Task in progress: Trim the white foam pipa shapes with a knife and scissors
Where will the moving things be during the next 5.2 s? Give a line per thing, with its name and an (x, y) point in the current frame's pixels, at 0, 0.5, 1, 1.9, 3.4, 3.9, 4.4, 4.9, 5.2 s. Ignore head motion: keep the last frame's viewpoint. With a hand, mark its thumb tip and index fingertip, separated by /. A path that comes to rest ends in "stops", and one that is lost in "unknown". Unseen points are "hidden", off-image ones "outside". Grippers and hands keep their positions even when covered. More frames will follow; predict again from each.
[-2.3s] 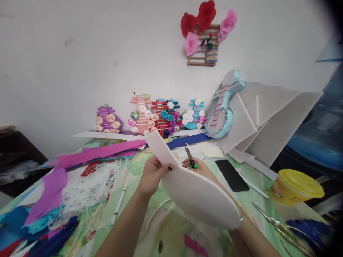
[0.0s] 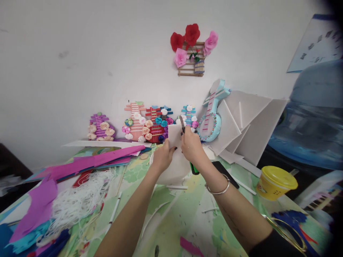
green and black utility knife: (189, 148) (190, 150) hidden hidden (188, 162) (187, 167) (186, 168) stops

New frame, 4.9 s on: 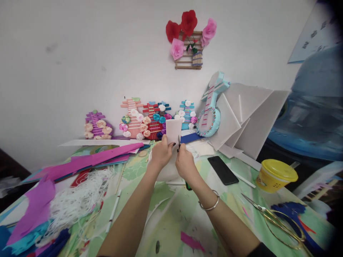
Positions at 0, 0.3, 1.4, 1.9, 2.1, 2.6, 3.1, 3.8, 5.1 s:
white foam pipa shape: (170, 163) (171, 164) (174, 162) (175, 163) (175, 163) (175, 164) (175, 163) (170, 169) (181, 224)
green and black utility knife: (184, 166) (184, 167) (190, 166) (191, 168) (192, 169) (192, 167) (192, 166) (199, 142) (199, 214)
left hand: (172, 143)/(167, 139) (172, 143)/(167, 138) (172, 144)/(168, 138) (173, 144)/(168, 139) (173, 144)/(168, 139) (173, 144)/(168, 139) (173, 144)/(168, 138) (165, 139)/(164, 141) (183, 170)/(183, 184)
right hand: (181, 154)/(178, 150) (181, 155)/(178, 149) (182, 153)/(179, 147) (184, 153)/(180, 149) (184, 153)/(181, 149) (184, 152)/(180, 148) (183, 150)/(180, 147) (193, 142)/(189, 141) (197, 213)/(195, 224)

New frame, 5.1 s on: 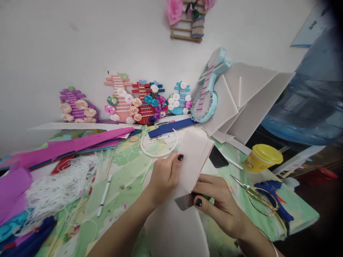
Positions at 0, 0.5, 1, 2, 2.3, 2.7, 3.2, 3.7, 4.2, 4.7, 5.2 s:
white foam pipa shape: (178, 211) (178, 213) (178, 215) (179, 212) (179, 212) (180, 213) (177, 208) (166, 192) (162, 187) (161, 184) (160, 184)
green and black utility knife: (197, 199) (198, 204) (201, 202) (201, 198) (198, 198) (199, 199) (195, 191) (191, 163) (180, 154) (173, 155) (171, 157)
left hand: (180, 156)/(179, 170) (181, 160)/(179, 175) (182, 162)/(181, 177) (181, 161)/(180, 176) (184, 162)/(184, 172) (183, 161)/(183, 174) (182, 157)/(180, 173) (159, 144)/(162, 150) (152, 139)/(156, 149) (155, 141)/(152, 147) (155, 141)/(151, 148)
right hand: (195, 199)/(192, 208) (196, 204)/(194, 212) (199, 202)/(194, 209) (199, 199)/(192, 205) (195, 199)/(190, 208) (196, 200)/(189, 209) (194, 194)/(188, 203) (175, 161)/(176, 162) (167, 153)/(171, 156) (168, 155)/(169, 156) (167, 156)/(167, 156)

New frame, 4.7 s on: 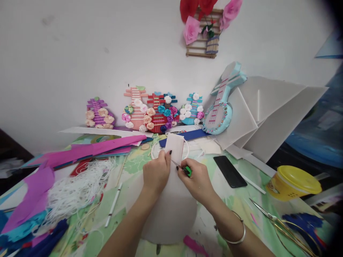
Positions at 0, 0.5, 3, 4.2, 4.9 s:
white foam pipa shape: (171, 201) (170, 202) (170, 207) (175, 160) (174, 159)
green and black utility knife: (186, 170) (183, 172) (191, 173) (208, 163) (206, 165)
white foam offcut strip: (181, 152) (178, 154) (184, 202) stops
left hand: (168, 153)/(163, 159) (167, 153)/(163, 160) (179, 154)/(184, 169) (159, 153)/(159, 150) (158, 156)/(157, 147)
right hand: (181, 170)/(181, 171) (180, 171)/(179, 171) (180, 170)/(182, 178) (198, 154)/(197, 151) (196, 156)/(196, 151)

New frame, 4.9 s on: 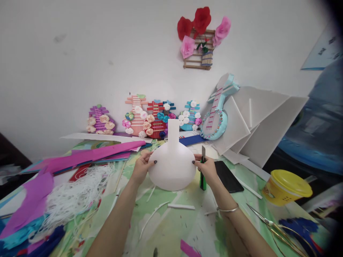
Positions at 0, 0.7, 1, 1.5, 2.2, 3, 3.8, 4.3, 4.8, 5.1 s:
white foam pipa shape: (172, 163) (170, 155) (171, 154) (174, 156) (165, 180) (137, 191) (138, 212) (137, 210) (137, 211) (134, 209)
green and black utility knife: (203, 170) (203, 170) (201, 168) (204, 168) (210, 167) (184, 176) (183, 185) stops
left hand: (156, 161)/(155, 152) (157, 164)/(154, 157) (158, 163)/(155, 157) (162, 167)/(159, 160) (149, 166)/(150, 155) (169, 169)/(171, 158) (175, 176)/(164, 177) (167, 176)/(164, 174) (168, 178)/(164, 177) (168, 181)/(163, 180)

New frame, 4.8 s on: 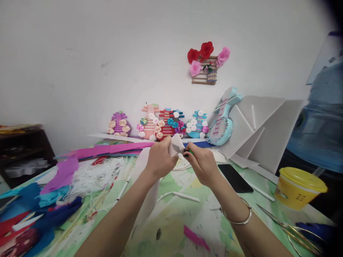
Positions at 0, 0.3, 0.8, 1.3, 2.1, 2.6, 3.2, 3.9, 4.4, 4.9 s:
white foam pipa shape: (150, 173) (147, 169) (143, 163) (145, 166) (146, 162) (146, 161) (140, 157) (168, 183) (164, 178) (163, 162)
green and black utility knife: (187, 152) (187, 152) (187, 152) (186, 151) (188, 151) (188, 151) (195, 152) (204, 152) (196, 156) (198, 155)
left hand: (176, 153)/(172, 150) (176, 154)/(172, 151) (174, 154)/(175, 148) (176, 155)/(176, 152) (177, 154)/(174, 153) (182, 156)/(177, 156) (170, 150)/(169, 144) (158, 131)/(162, 129) (163, 136)/(163, 129) (161, 132)/(167, 130)
right hand: (184, 152)/(188, 159) (184, 152)/(188, 159) (183, 152)/(186, 156) (181, 152)/(184, 155) (182, 154)/(185, 155) (182, 154)/(185, 154) (188, 152)/(190, 156) (189, 153)/(190, 151) (186, 163)/(187, 164) (186, 162)/(188, 162)

